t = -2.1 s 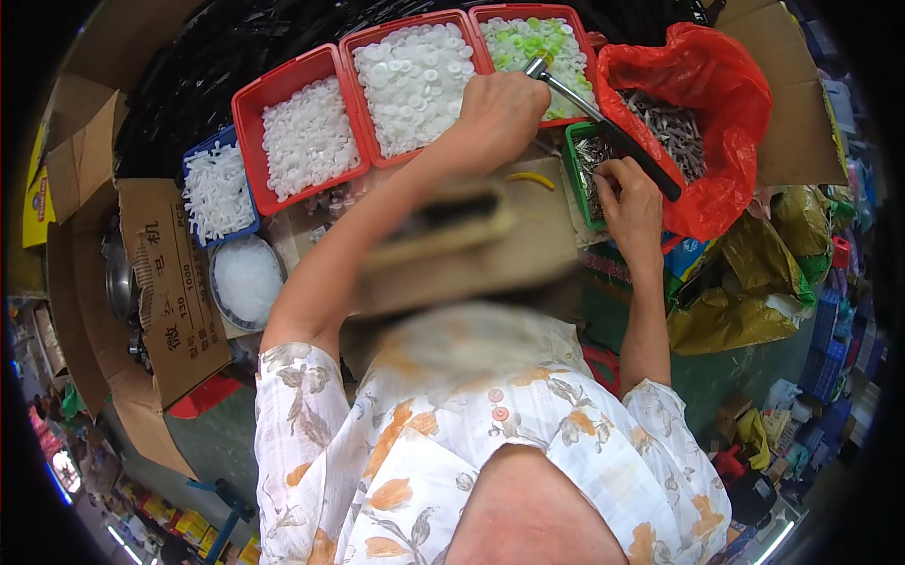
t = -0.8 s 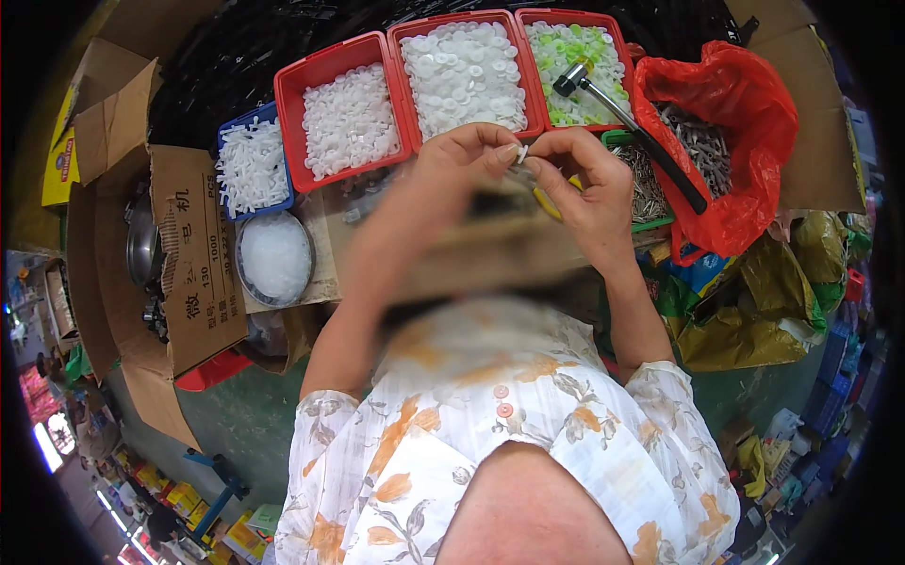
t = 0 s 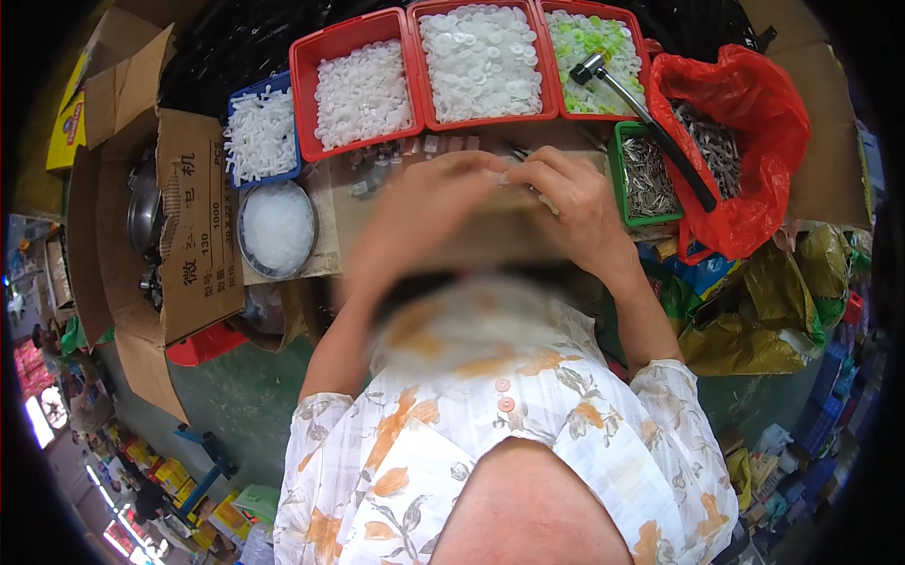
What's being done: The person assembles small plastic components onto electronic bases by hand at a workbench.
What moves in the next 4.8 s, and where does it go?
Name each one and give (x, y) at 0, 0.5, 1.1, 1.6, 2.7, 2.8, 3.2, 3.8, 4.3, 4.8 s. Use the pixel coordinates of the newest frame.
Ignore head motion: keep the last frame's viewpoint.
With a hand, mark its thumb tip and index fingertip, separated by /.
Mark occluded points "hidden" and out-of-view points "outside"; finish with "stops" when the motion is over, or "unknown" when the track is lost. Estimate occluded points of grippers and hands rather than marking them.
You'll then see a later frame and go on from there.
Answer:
white plastic stem: hidden hidden hidden hidden (259, 129) (244, 152) (287, 212) (279, 236) (440, 179) (451, 184)
flat metal blade strip: hidden hidden hidden hidden hidden hidden (677, 106) (605, 127) (491, 174) (495, 180)
left hand: (497, 196)/(491, 165) (471, 243)/(480, 217) (469, 236)/(479, 210) (451, 228)/(460, 211) (271, 127)/(264, 125) (257, 141)/(252, 140) (291, 203)/(285, 199) (295, 221)/(290, 217) (413, 190)/(411, 177) (434, 193)/(430, 182)
right hand: (519, 189)/(519, 179) (503, 213)/(495, 206) (502, 215)/(495, 208) (592, 165)/(581, 151) (723, 117)/(725, 111) (725, 115)/(727, 109) (689, 108)/(689, 96) (625, 131)/(627, 114) (512, 174)/(509, 156) (513, 170)/(517, 173)

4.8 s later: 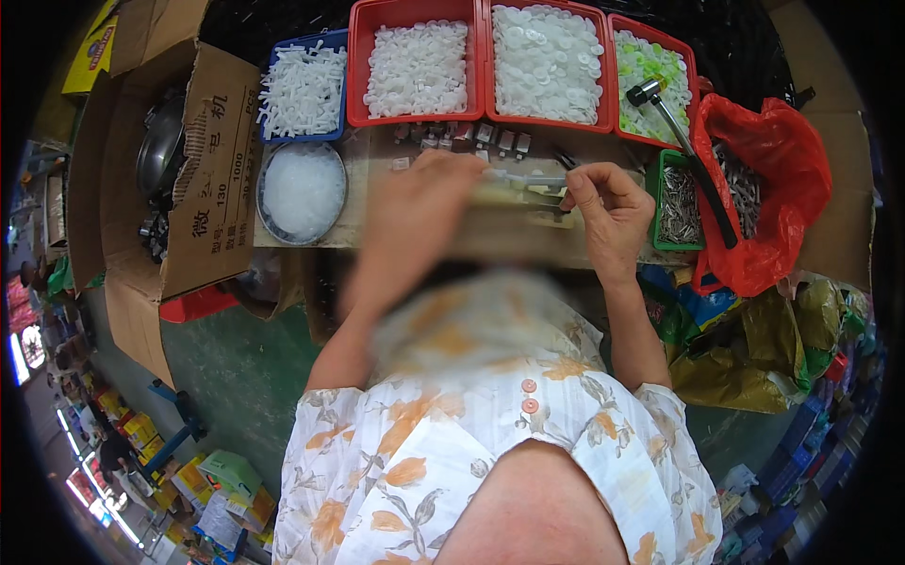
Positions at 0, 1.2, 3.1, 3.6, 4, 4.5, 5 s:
white plastic stem: (499, 177) (523, 191) hidden hidden hidden hidden hidden
black plastic housing cover: hidden hidden hidden hidden (648, 76) (541, 171) (538, 202)
left hand: (480, 182)/(477, 170) (500, 209)/(499, 183) (533, 202)/(536, 183) (496, 193)/(498, 176) (556, 169)/(552, 120) (506, 175)/(510, 160) (463, 164)/(461, 145)
right hand: (565, 175)/(566, 178) (573, 189)/(581, 208) outside (705, 75)/(715, 64) (634, 79)/(632, 69) (577, 187)/(574, 146) (544, 216)/(544, 188)

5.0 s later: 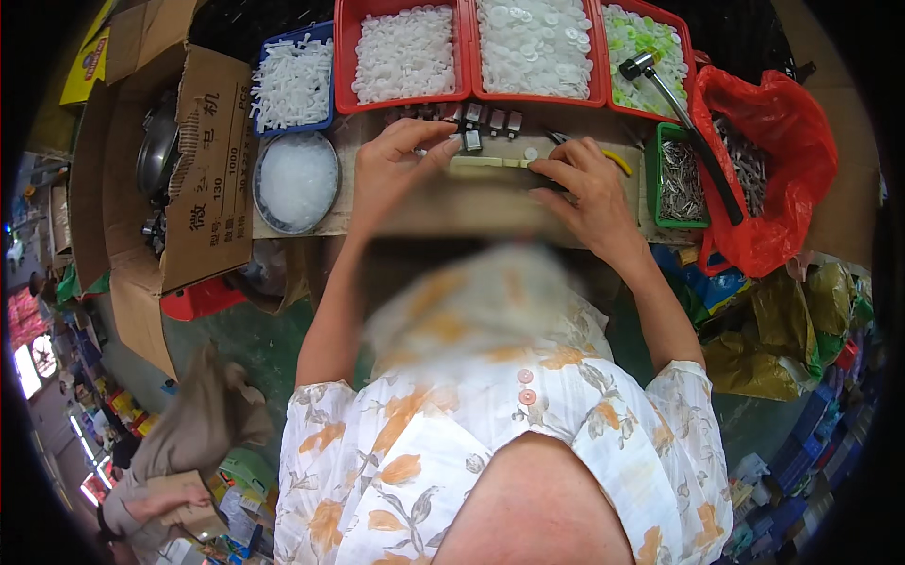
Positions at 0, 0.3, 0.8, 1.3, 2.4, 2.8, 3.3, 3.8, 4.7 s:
small mallet with black grip: (693, 131) (693, 131) (684, 119) (619, 215) (546, 196) (609, 224) (623, 225) (687, 139) (695, 145)
black plastic housing cover: (534, 182) (539, 181) (542, 177) (542, 177) (542, 177) (542, 177) (542, 177) (542, 177) (518, 202)
black housing base with motor: (540, 181) (540, 181) (540, 181) (540, 181) (540, 181) (540, 181) (540, 181) (540, 181) (517, 206)
left hand: (452, 145)/(450, 127) (459, 157)/(456, 138) (518, 234)/(512, 162) (521, 223)/(510, 159) (528, 249)/(531, 198) (493, 234)/(495, 191) (494, 222)/(499, 180) (512, 201)/(523, 170) (509, 173)/(504, 158)
right hand: (540, 196)/(538, 167) (541, 194)/(541, 162) (675, 108)/(683, 103) (609, 211)/(609, 188) (542, 197)/(527, 155) (581, 200)/(584, 161) (600, 212)/(603, 182) (676, 125)/(680, 112) (606, 188)/(593, 171)

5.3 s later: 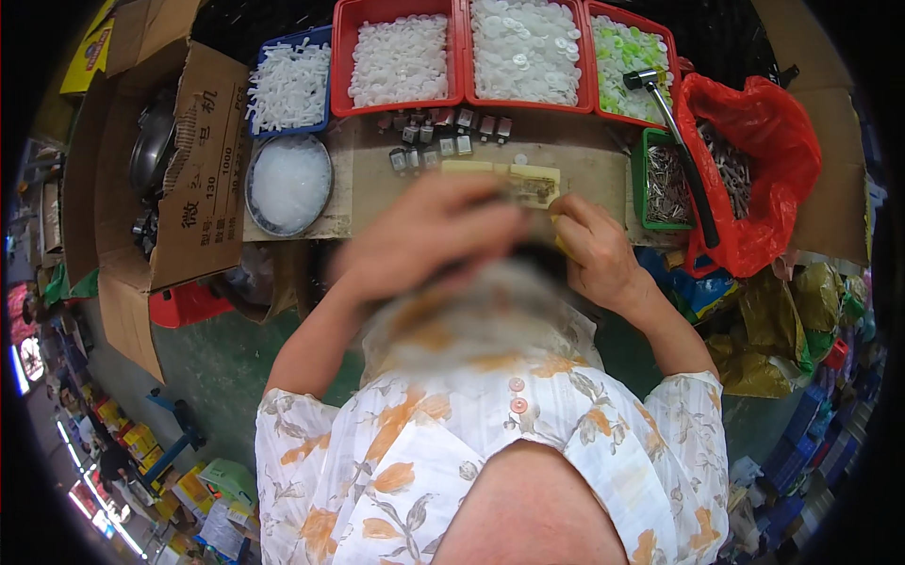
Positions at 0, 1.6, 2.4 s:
yellow-handled pliers: (560, 240) (569, 152) (569, 152)
left hand: (507, 226)/(503, 241) (405, 183)/(398, 168) (398, 167)/(408, 153)
right hand: (562, 242)/(559, 233) outside (499, 197)/(472, 177)

